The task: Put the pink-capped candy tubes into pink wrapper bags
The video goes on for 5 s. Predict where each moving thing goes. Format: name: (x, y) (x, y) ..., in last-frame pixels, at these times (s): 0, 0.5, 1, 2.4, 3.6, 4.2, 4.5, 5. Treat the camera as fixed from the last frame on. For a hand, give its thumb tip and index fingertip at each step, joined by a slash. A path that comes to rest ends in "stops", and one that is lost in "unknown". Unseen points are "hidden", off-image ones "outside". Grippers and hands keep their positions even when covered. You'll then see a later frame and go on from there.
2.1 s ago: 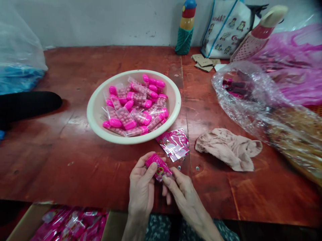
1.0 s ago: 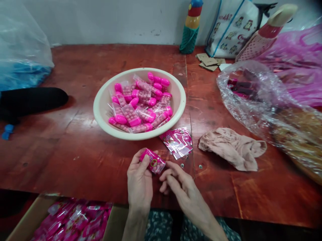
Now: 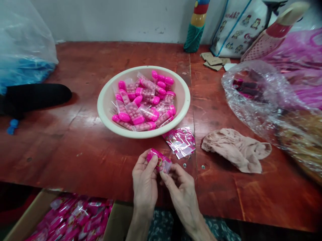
pink printed wrapper bag: hidden hidden hidden (175, 140) (205, 147) (232, 147) (212, 150) (199, 148)

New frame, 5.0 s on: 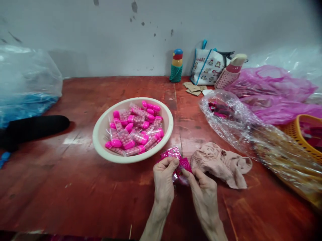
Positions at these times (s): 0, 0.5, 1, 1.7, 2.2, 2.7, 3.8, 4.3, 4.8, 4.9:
pink printed wrapper bag: (183, 168) (176, 173) (170, 170) (166, 178) (154, 176) (118, 178) (123, 186) (137, 186) (148, 185) (151, 185)
pink-capped candy tube: hidden hidden hidden hidden hidden hidden (149, 194) (161, 198) (165, 205) (167, 205)
left hand: (180, 159)/(179, 163) (168, 160)/(166, 165) (168, 170)/(163, 163) (161, 173)/(156, 172) (160, 176)/(162, 175) (120, 177)/(118, 174) (124, 187)/(122, 178) (141, 189)/(140, 182) (154, 185)/(154, 179) (156, 185)/(152, 175)
right hand: (185, 171)/(185, 181) (174, 174)/(174, 170) (174, 173)/(173, 184) (173, 175)/(170, 176) (166, 182)/(160, 179) (149, 134)/(149, 139) (147, 188)/(145, 170) (153, 196)/(155, 183) (159, 205)/(157, 189) (160, 201)/(160, 191)

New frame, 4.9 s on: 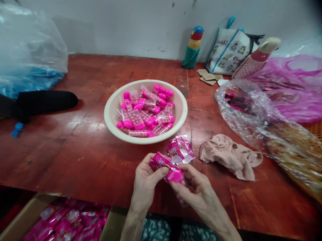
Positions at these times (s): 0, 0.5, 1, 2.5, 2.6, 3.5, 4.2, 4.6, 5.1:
pink printed wrapper bag: (164, 166) (166, 158) (173, 155) (171, 153) (169, 153) (179, 159) (177, 163) (174, 163) (120, 188)
pink-capped candy tube: (179, 185) (180, 175) (180, 175) (178, 171) (176, 170) (181, 169) (179, 169) (176, 167) (122, 191)
left hand: (168, 166)/(164, 157) (175, 166)/(173, 161) (175, 164)/(179, 162) (176, 161)/(184, 161) (174, 160)/(182, 158) (178, 165)/(186, 164) (178, 164)/(190, 167) (177, 165)/(183, 163) (124, 185)/(116, 169)
right hand: (172, 181)/(171, 172) (176, 174)/(175, 173) (178, 173)/(176, 178) (178, 179)/(170, 173) (178, 179)/(171, 172) (181, 177)/(180, 168) (175, 176)/(171, 183) (175, 177)/(171, 185) unknown

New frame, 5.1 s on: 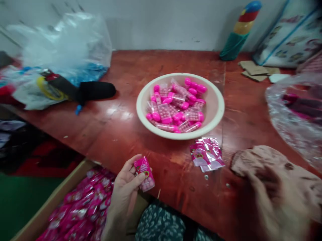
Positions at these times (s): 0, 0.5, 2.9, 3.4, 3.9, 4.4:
pink printed wrapper bag: (144, 173) (132, 174) hidden hidden hidden hidden
pink-capped candy tube: (145, 177) (133, 177) hidden hidden hidden hidden
pink printed wrapper bag: hidden hidden hidden hidden (197, 151) (201, 160)
crumpled beige cloth: (277, 174) (277, 174) (269, 178) (279, 173) (280, 179) (280, 179)
left hand: (148, 172)/(141, 156) (133, 172)/(130, 161) (257, 196)/(244, 167) (231, 164)/(231, 162) (183, 157)/(184, 154) (204, 159)/(205, 160)

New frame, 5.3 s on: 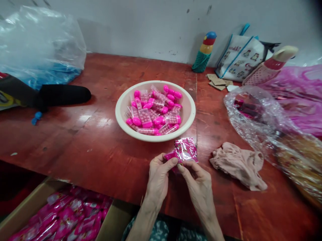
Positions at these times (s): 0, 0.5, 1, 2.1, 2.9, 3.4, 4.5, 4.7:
pink printed wrapper bag: (173, 160) (171, 165) (156, 168) (126, 159) (137, 164) (147, 160) stops
pink-capped candy tube: hidden hidden hidden (159, 126) (162, 161) (163, 160) stops
left hand: (178, 158)/(174, 158) (173, 165)/(166, 165) (154, 162)/(154, 162) (120, 156)/(120, 154) (133, 161)/(135, 153) (142, 162)/(145, 154) (152, 166)/(155, 160) (151, 168)/(149, 153)
right hand: (180, 166)/(179, 164) (181, 169)/(176, 170) (179, 158)/(172, 152) (154, 129)/(152, 126) (169, 151)/(167, 154) (172, 153)/(170, 155) (169, 156)/(166, 159) (172, 156)/(169, 154)

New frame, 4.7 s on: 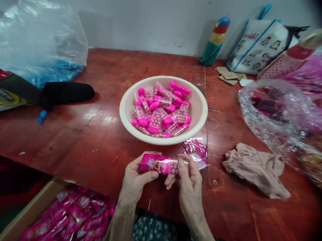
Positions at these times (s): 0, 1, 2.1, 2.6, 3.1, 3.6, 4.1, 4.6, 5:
pink printed wrapper bag: (155, 164) (161, 158) (174, 157) (186, 159) (197, 166) (196, 160) (191, 162) (194, 160) (197, 160)
pink-capped candy tube: (174, 165) (178, 169) (174, 176) (178, 175) (181, 179) (185, 174) (180, 175) (181, 173) (185, 175)
left hand: (159, 173)/(156, 156) (168, 161)/(169, 164) (174, 169)/(177, 161) (179, 173)/(179, 168) (185, 180)/(190, 174) (187, 175)/(184, 160) (182, 172)/(181, 164) (182, 176)/(178, 160) (188, 172)/(188, 165)
right hand: (182, 159)/(179, 157) (182, 171)/(183, 165) (179, 170)/(177, 166) (183, 171)/(180, 169) (189, 168)/(187, 166) (196, 165)/(189, 163) (186, 170)/(182, 167) (187, 168)/(184, 166) (188, 166)/(185, 167)

